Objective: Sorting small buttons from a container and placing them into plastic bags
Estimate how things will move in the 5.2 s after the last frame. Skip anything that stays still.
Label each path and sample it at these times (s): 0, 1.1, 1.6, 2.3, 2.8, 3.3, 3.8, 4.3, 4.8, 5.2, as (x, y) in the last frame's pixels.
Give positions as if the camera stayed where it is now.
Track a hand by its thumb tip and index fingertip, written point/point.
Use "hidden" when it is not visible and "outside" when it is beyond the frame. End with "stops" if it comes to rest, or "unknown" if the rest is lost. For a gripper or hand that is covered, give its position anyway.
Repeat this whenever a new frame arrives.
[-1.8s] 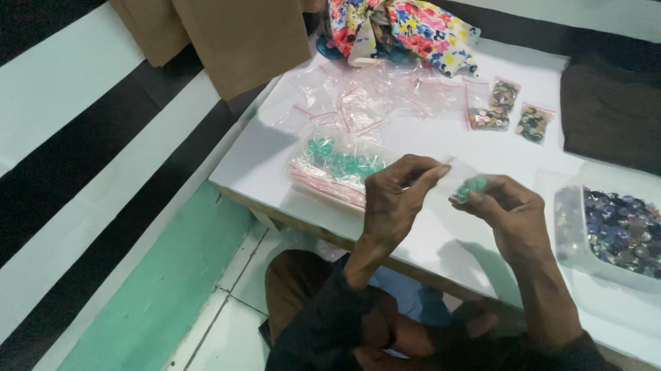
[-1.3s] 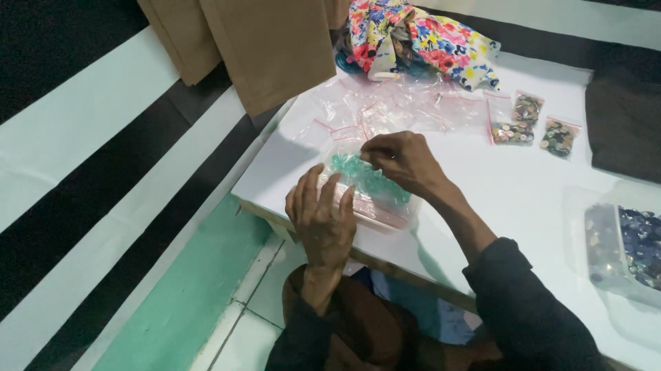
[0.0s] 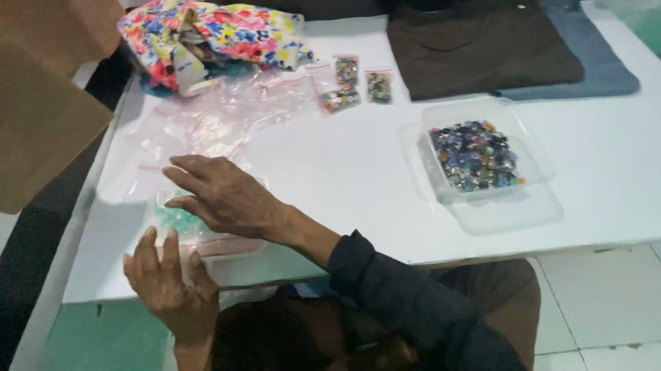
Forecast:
left hand: (191, 253)/(174, 236) (455, 166)/(452, 163) (449, 170)/(445, 169) (456, 179)/(446, 180) (469, 152)/(472, 152) (487, 145)/(489, 136) (476, 140)/(479, 134) (468, 129)/(475, 123) (484, 142)/(483, 140) (495, 152)/(501, 134)
right hand: (171, 206)/(166, 174) (460, 184)/(462, 170) (476, 156)/(467, 153) (472, 171)/(467, 167) (493, 148)/(483, 145) (492, 152)/(486, 143) (480, 164)/(473, 163) (491, 148)/(485, 145) (497, 145)/(490, 140) (505, 141)/(494, 140)

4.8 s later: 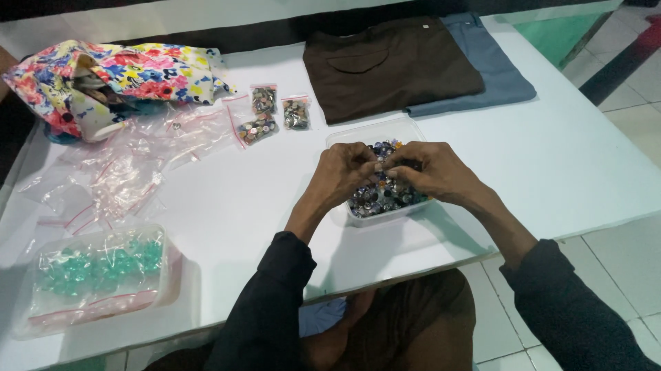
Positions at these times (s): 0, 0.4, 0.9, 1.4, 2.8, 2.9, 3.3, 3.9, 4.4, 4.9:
bunch of translucent green buttons: (380, 168) (392, 164) (399, 159) (389, 159) (267, 215) stops
left hand: (380, 167)/(380, 164) (389, 176)/(393, 158) (389, 158)/(391, 150) (381, 157)/(385, 157) (260, 223)/(261, 209) (263, 223)/(261, 207) (262, 224)/(262, 205) (268, 227)/(262, 206) (276, 203)/(268, 190) (374, 196)/(378, 190)
right hand: (391, 169)/(385, 164) (397, 165)/(391, 163) (401, 134)/(393, 156) (392, 153)/(387, 158) (269, 218)/(267, 204) (267, 221)/(266, 202) (269, 222)/(267, 201) (271, 223)/(266, 201) (309, 215)/(301, 201) (423, 192)/(417, 185)

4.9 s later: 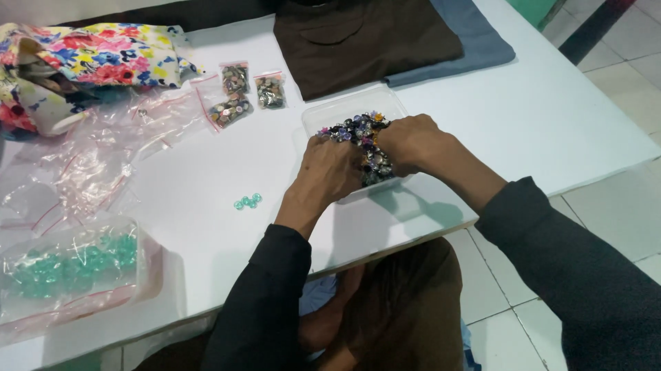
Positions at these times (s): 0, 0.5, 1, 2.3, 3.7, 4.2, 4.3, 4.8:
left hand: (355, 172)/(359, 166) (348, 161)/(356, 145) (353, 160)/(359, 148) (337, 140)/(346, 138) (338, 147)/(341, 130) (240, 203)/(234, 194) (238, 218)/(235, 211) (237, 217)/(224, 201)
right hand: (405, 164)/(398, 157) (370, 147)/(363, 147) (375, 150)/(369, 150) (378, 158)/(369, 162) (350, 152)/(341, 137) (261, 205)/(260, 198) (256, 212)/(262, 205) (257, 211)/(255, 193)

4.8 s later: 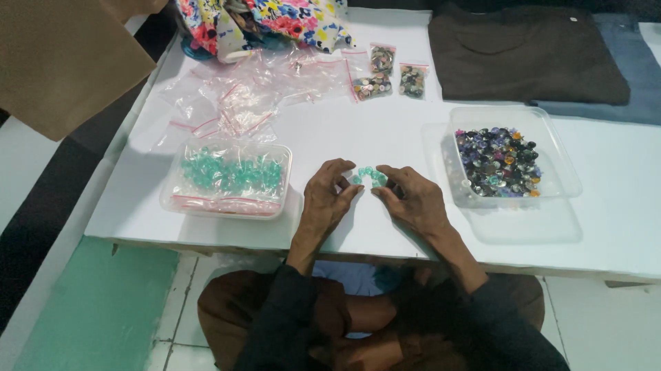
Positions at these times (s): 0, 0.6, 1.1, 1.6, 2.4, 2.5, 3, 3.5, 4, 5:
left hand: (359, 184)/(354, 166) (362, 186)/(363, 165) (365, 188)/(363, 165) (356, 184)/(359, 165) (363, 187)/(360, 163) (363, 187)/(360, 163) (364, 186)/(361, 163) (403, 166)/(401, 151) (470, 172)/(480, 171) (360, 194)/(358, 172)
right hand: (376, 186)/(380, 169) (380, 186)/(386, 165) (383, 187)/(386, 165) (384, 186)/(386, 167) (378, 180)/(381, 164) (377, 178)/(381, 164) (378, 181)/(384, 163) (424, 180)/(424, 167) (487, 180)/(487, 172) (387, 198)/(387, 184)

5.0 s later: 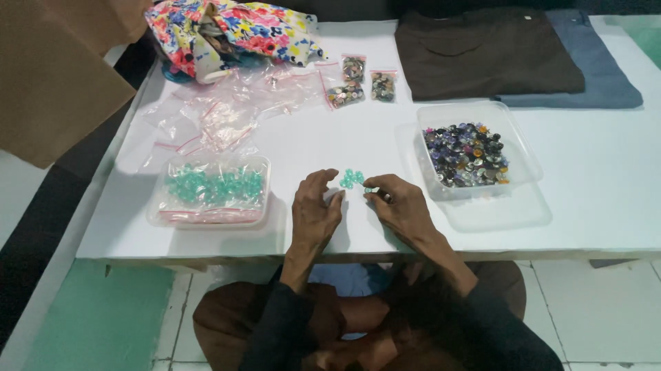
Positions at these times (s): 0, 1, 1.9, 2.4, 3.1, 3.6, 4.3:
small clear zip bag with red seal: hidden hidden hidden (237, 120) (258, 88) (345, 129) (383, 150)
left hand: (340, 193)/(337, 172) (344, 188)/(341, 173) (303, 171)/(303, 160) (299, 165)/(299, 170) (312, 167)/(310, 160) (337, 139)/(320, 121) (392, 172)/(381, 175)
right hand: (368, 195)/(366, 182) (362, 191)/(365, 171) (304, 136)/(299, 129) (249, 131)/(246, 125) (282, 78)/(276, 79) (379, 127)/(370, 122) (393, 181)/(384, 175)

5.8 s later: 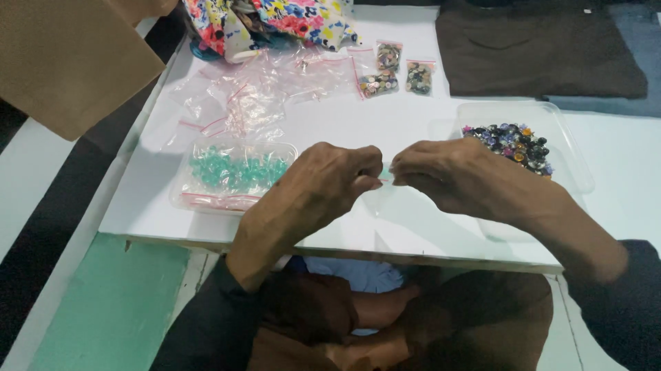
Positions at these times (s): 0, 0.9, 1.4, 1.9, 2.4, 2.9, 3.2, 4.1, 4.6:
bunch of translucent green buttons: (386, 174) (386, 174) (386, 174) (386, 174) (386, 174) (386, 174) (386, 174) (347, 183) (340, 180)
small clear zip bag with red seal: (383, 195) (350, 177) (354, 180) (353, 178) (345, 172) (351, 180) (343, 175) (349, 180) (343, 175)
left hand: (374, 181)/(373, 180) (345, 172)/(345, 169) (355, 170)/(353, 163) (351, 168)/(348, 161) (341, 165)/(338, 159) (345, 165)/(344, 161) (335, 163)/(333, 159) (340, 165)/(339, 159) (333, 163)/(332, 157)
right hand: (407, 181)/(391, 178) (404, 179)/(389, 173) (368, 152)/(361, 140) (374, 149)/(363, 142) (385, 178)/(383, 169) (356, 154)/(348, 143) (370, 160)/(366, 147) (361, 154)/(354, 135) (378, 178)/(373, 170)

